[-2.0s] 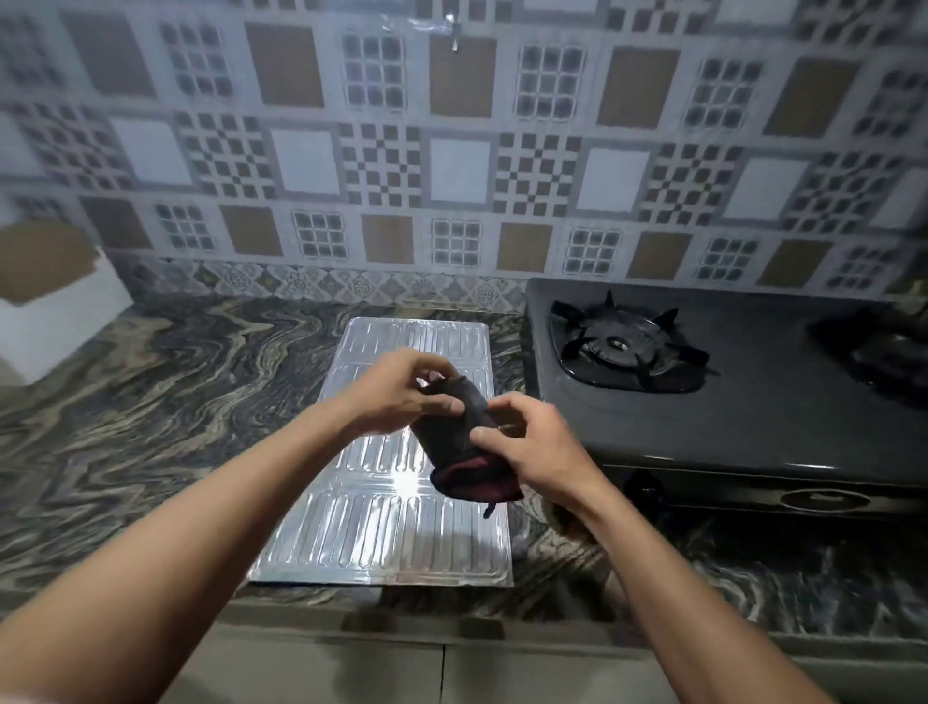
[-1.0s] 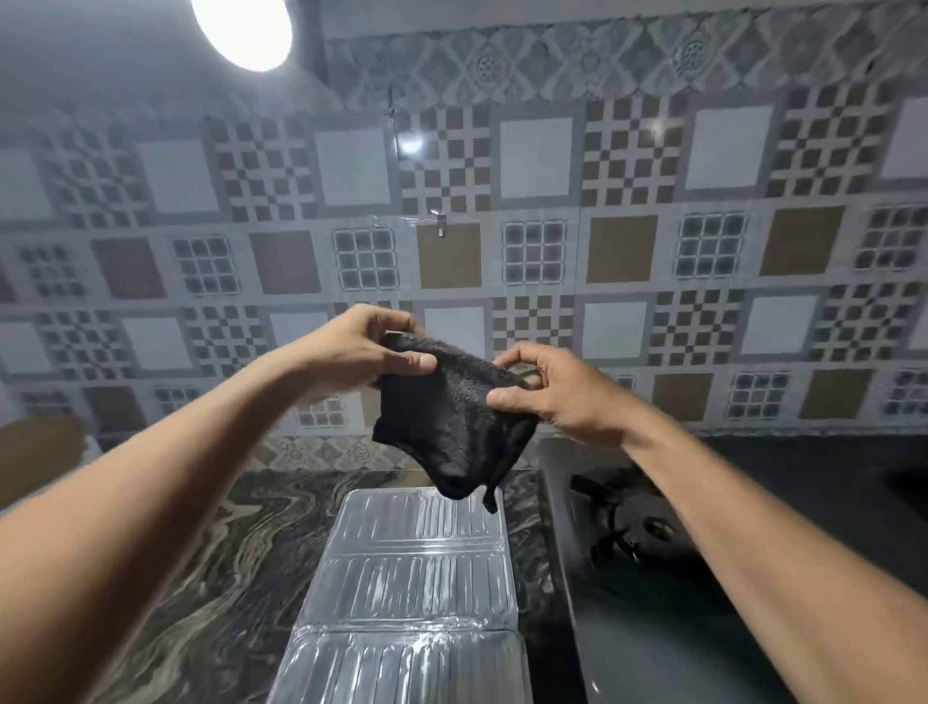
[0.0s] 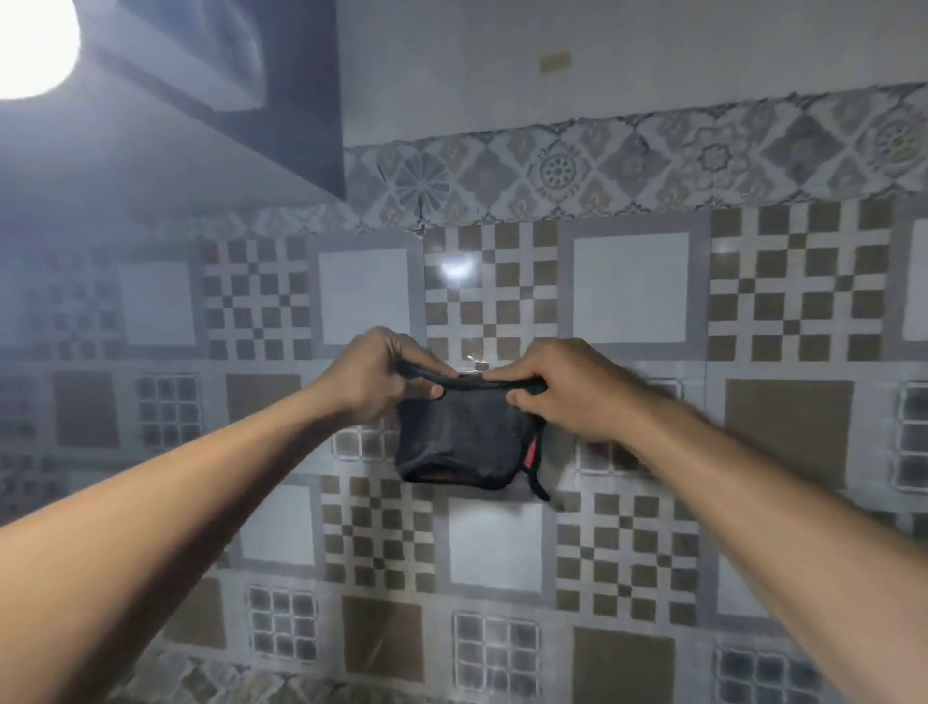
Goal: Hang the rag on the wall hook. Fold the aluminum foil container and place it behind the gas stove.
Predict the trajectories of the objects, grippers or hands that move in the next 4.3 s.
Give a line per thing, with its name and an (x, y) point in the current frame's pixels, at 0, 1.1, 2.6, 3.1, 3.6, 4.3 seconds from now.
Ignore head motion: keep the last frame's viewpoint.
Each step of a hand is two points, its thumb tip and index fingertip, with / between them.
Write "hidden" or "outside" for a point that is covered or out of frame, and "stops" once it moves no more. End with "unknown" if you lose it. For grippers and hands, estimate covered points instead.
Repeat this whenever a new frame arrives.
black rag with red trim: (467, 433) (481, 415) hidden hidden (493, 420) (493, 420)
right hand: (508, 390)/(472, 375) (547, 400)/(516, 376) outside outside outside outside

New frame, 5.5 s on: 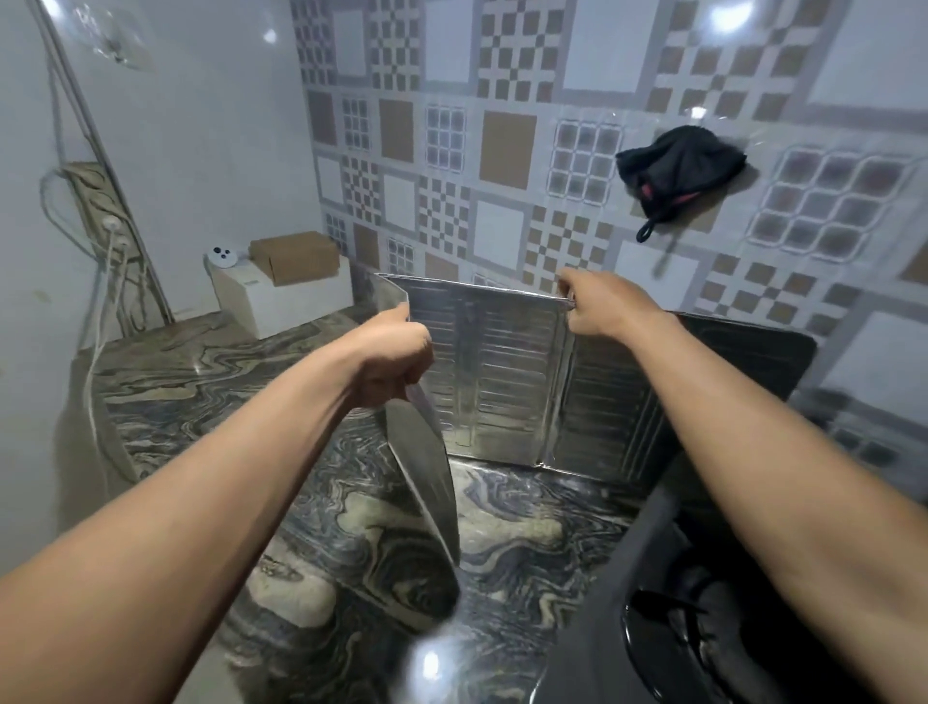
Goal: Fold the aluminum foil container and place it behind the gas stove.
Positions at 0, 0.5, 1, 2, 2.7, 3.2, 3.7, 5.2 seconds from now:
ribbed aluminum foil splash guard: (515, 385) (554, 385) (705, 401) (783, 420) (869, 453) (869, 470) (878, 472) (870, 443)
left hand: (413, 372)/(431, 327) (460, 346)/(463, 312) (572, 357)/(592, 315) (655, 375)/(661, 332) (711, 394)/(714, 340) (697, 402)/(736, 340) (703, 407)/(716, 387) (691, 413)/(725, 335)
right hand: (573, 318)/(562, 300) (595, 316)/(540, 286) (750, 343)/(704, 309) (786, 369)/(765, 316) (864, 395)/(838, 336) (802, 402)/(778, 349) (741, 398)/(756, 320) (700, 386)/(715, 308)

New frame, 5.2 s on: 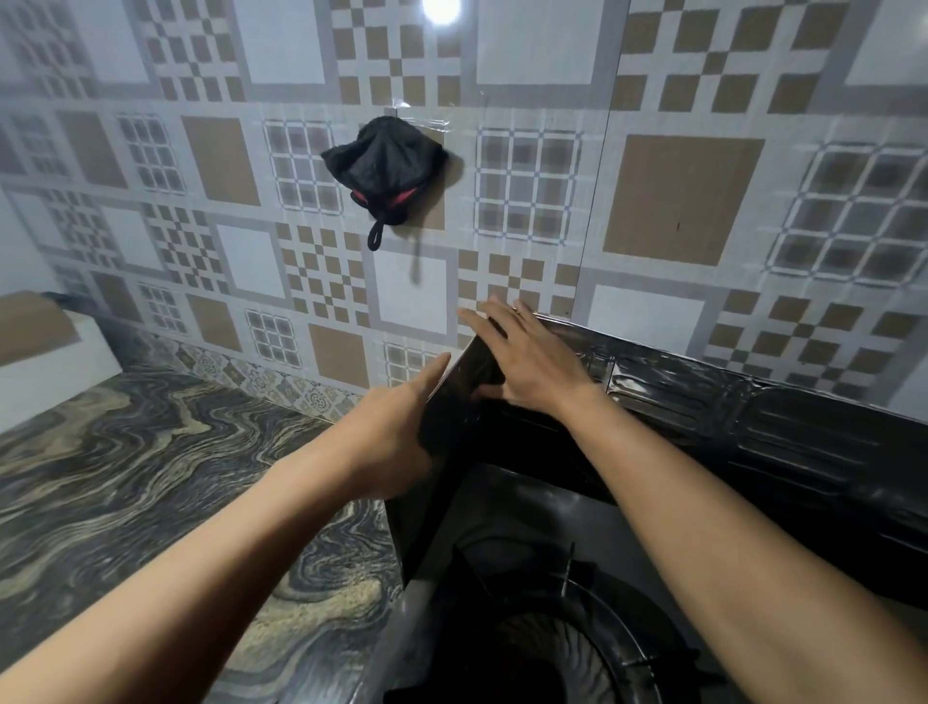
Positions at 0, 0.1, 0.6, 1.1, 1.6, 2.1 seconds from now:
ribbed aluminum foil splash guard: (609, 421) (607, 414) (621, 436) (618, 426) (635, 430) (647, 430)
left hand: (431, 441)/(454, 342) (433, 442)/(462, 342) (435, 437)/(448, 335) (466, 414)/(481, 330) (598, 434)/(622, 352) (670, 422)/(626, 343)
right hand: (473, 392)/(467, 308) (469, 391)/(470, 306) (515, 398)/(519, 332) (611, 414)/(601, 356) (699, 402)/(651, 360) (716, 442)/(717, 372)

